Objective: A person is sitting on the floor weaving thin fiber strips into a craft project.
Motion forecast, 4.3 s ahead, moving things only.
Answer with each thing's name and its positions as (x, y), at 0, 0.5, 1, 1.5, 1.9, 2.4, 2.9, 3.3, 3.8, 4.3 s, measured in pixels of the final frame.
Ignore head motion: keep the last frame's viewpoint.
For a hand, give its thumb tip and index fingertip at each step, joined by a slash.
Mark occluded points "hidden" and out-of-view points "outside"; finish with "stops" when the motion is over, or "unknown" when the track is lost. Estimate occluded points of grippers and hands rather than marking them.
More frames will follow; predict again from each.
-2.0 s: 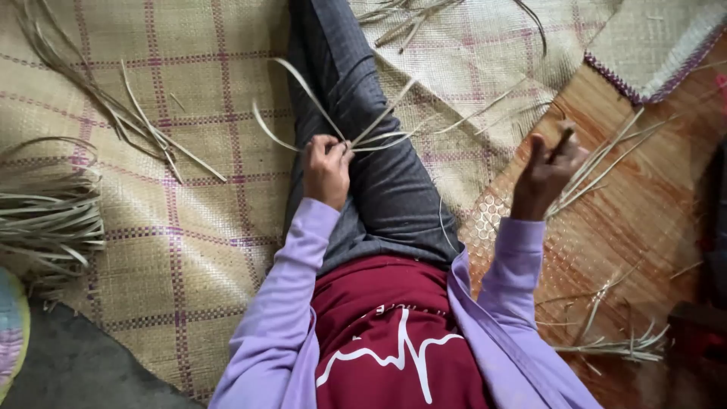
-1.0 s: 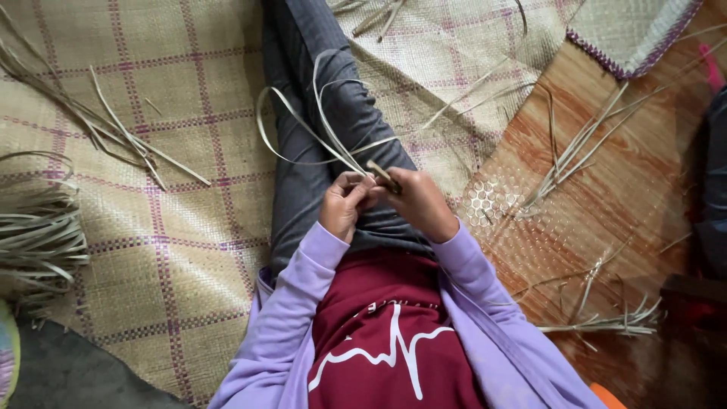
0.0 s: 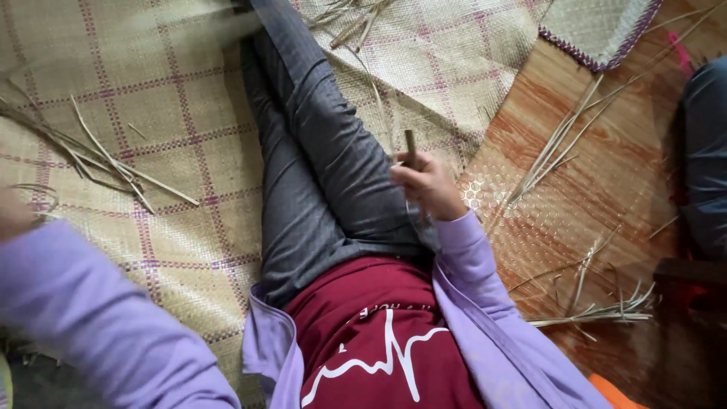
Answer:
flat brown stick-like splitting tool: (413, 170) (382, 190) (382, 183) (369, 186) (362, 187) (372, 181) (380, 188) (376, 187) (374, 188) (376, 193)
long pale fiber strips: (381, 114) (330, 152) (341, 144) (340, 141) (325, 147) (328, 151) (334, 150) (343, 143) stops
left hand: (6, 115)/(26, 105) (362, 181)/(361, 179) (357, 180)/(355, 177) (355, 179)/(355, 183) (345, 174)/(345, 178) (359, 188)/(355, 174) (349, 190)/(360, 179) (348, 189)/(355, 174) (351, 185)/(358, 181) (353, 186)/(354, 179)
right hand: (396, 167)/(398, 157) (365, 189)/(360, 184) (359, 188)/(357, 185) (358, 197)/(356, 193) (355, 200)/(353, 193) (364, 194)/(358, 173) (352, 188)/(358, 183) (350, 189)/(355, 190) (355, 189)/(358, 190) (357, 185)/(359, 189)

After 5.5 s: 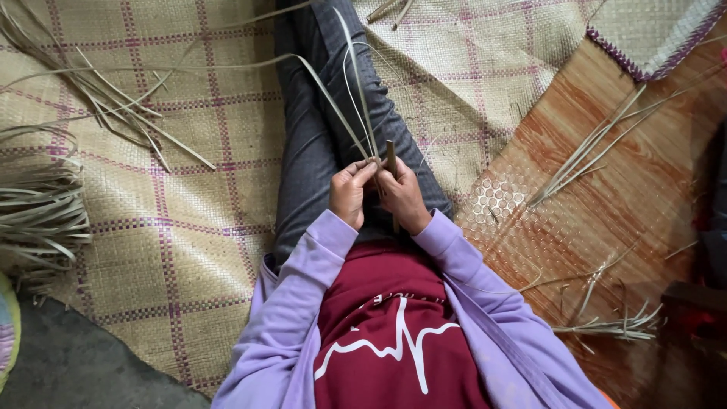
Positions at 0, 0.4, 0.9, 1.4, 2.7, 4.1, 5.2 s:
flat brown stick-like splitting tool: (392, 176) (382, 169) (374, 171) (395, 167) (401, 137) (396, 152) (426, 102)
long pale fiber strips: (362, 127) (354, 126) (342, 131) (375, 131) (377, 121) (380, 116) (392, 146)
left hand: (375, 164)/(374, 160) (368, 160)/(369, 156) (339, 111)/(340, 106) (370, 165)/(370, 166) (374, 174)/(374, 182) (373, 163)/(374, 177) (379, 211)/(379, 221)
right hand: (379, 170)/(377, 174) (367, 178)/(367, 177) (362, 190)/(358, 186) (377, 153)/(376, 155) (383, 126)/(383, 129) (380, 138)/(375, 138) (409, 90)/(404, 82)

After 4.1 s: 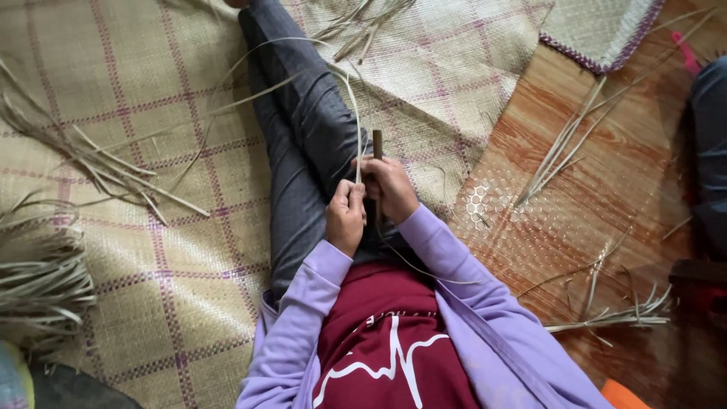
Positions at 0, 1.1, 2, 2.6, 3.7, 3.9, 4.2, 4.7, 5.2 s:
flat brown stick-like splitting tool: (378, 173) (398, 123) (362, 184) (445, 152) (367, 168) (368, 172) (369, 171) (365, 178) (348, 191)
long pale fiber strips: (359, 142) (372, 168) (339, 183) (338, 160) (328, 163) (316, 163) (324, 154) (330, 148) (300, 144)
left hand: (359, 186)/(363, 199) (370, 231)/(371, 240) (357, 166)/(375, 136) outside/(7, 16) (334, 157)/(336, 165) (283, 138)/(288, 146) (213, 133)/(184, 125) (349, 184)/(349, 178) (319, 160)/(322, 156)
right hand: (361, 163)/(357, 162) (380, 115)/(374, 108) (348, 196)/(345, 200) (434, 133)/(432, 140) (355, 179)/(352, 184) (356, 186)/(354, 191) (357, 184)/(355, 190) (353, 192)/(348, 196) (340, 200)/(343, 200)

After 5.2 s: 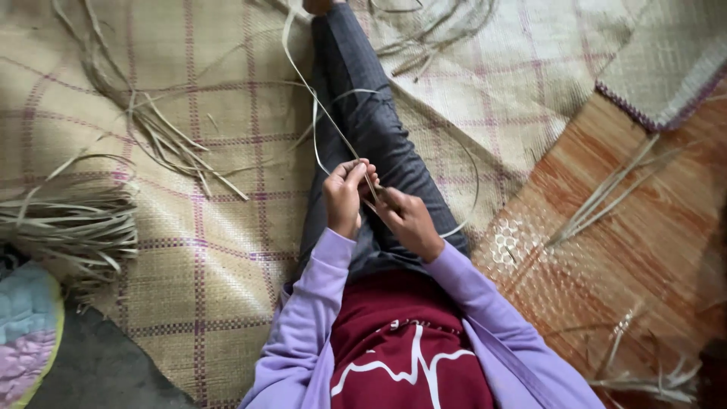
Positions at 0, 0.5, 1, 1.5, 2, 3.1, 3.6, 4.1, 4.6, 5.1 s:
flat brown stick-like splitting tool: (387, 199) (396, 234) (406, 178) (458, 165) (423, 189) (448, 171) (448, 192) (443, 193) (437, 187) (424, 194)
long pale fiber strips: (350, 148) (348, 161) (370, 160) (415, 133) (398, 173) (417, 196) (411, 171) (409, 170) (412, 167) (385, 164)
left hand: (363, 166)/(366, 163) (337, 137)/(339, 135) (365, 147)/(367, 145) (432, 157)/(431, 154) (397, 191)/(397, 184) (413, 248)/(411, 249) (406, 198)/(412, 199) (405, 195)/(405, 202) (410, 208)/(408, 216) (393, 185)/(396, 181)
right hand: (378, 206)/(380, 207) (389, 244)/(395, 246) (386, 195)/(383, 196) (418, 158)/(416, 164) (397, 181)/(395, 178) (425, 164)/(420, 160) (413, 189)/(409, 183) (409, 189)/(402, 183) (413, 182)/(405, 180) (398, 191)/(394, 195)

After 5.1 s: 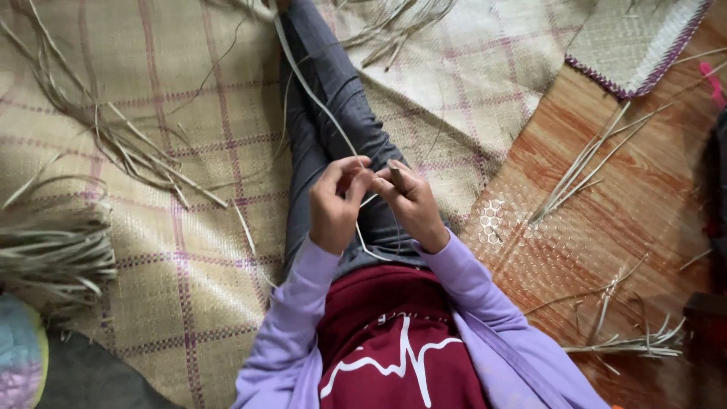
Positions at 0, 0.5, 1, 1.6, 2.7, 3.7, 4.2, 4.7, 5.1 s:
flat brown stick-like splitting tool: (399, 181) (393, 190) (400, 187) (396, 188) (386, 188) (386, 169) (375, 182) (359, 192) (361, 191)
long pale fiber strips: (356, 155) (345, 163) (360, 166) (366, 171) (365, 170) (357, 162) (355, 159) (336, 149) (326, 131)
left hand: (366, 174)/(368, 170) (342, 144)/(345, 150) (358, 147)/(361, 151) (369, 184)/(371, 185) (365, 182)/(370, 177) (358, 169)/(361, 164) (362, 170)/(366, 164) (335, 137)/(340, 133) (314, 108)/(321, 105)
right hand: (372, 180)/(369, 184) (369, 200)/(366, 203) (371, 196)/(369, 201) (372, 192)/(370, 198) (372, 190)/(372, 196) (365, 177)/(365, 185) (365, 184)/(362, 191) (354, 198)/(357, 201) (354, 198)/(354, 203)

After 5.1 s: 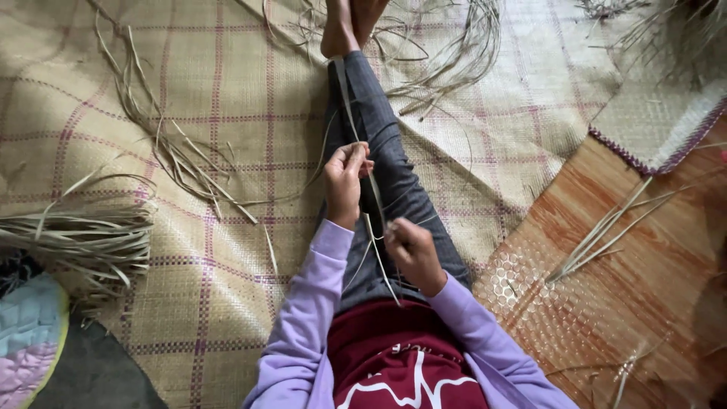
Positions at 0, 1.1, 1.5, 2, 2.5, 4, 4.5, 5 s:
flat brown stick-like splitting tool: (393, 231) (450, 209) (449, 193) (455, 192) (438, 206) (413, 216) (443, 213) (448, 216)
long pale fiber strips: (369, 173) (423, 218) (427, 221) (423, 196) (403, 195) (394, 197) (408, 234) (411, 228)
left hand: (361, 151)/(367, 150) (427, 237)/(426, 245) (429, 261)/(428, 265) (412, 242)/(419, 248) (404, 192)/(405, 196) (390, 168)/(390, 166) (425, 172)/(432, 163) (417, 213)/(417, 215)
right hand: (385, 236)/(385, 240) (429, 204)/(424, 200) (429, 189)/(426, 185) (430, 192)/(428, 194) (408, 208)/(407, 211) (404, 220)/(404, 227) (420, 208)/(416, 209) (425, 206)/(418, 202)

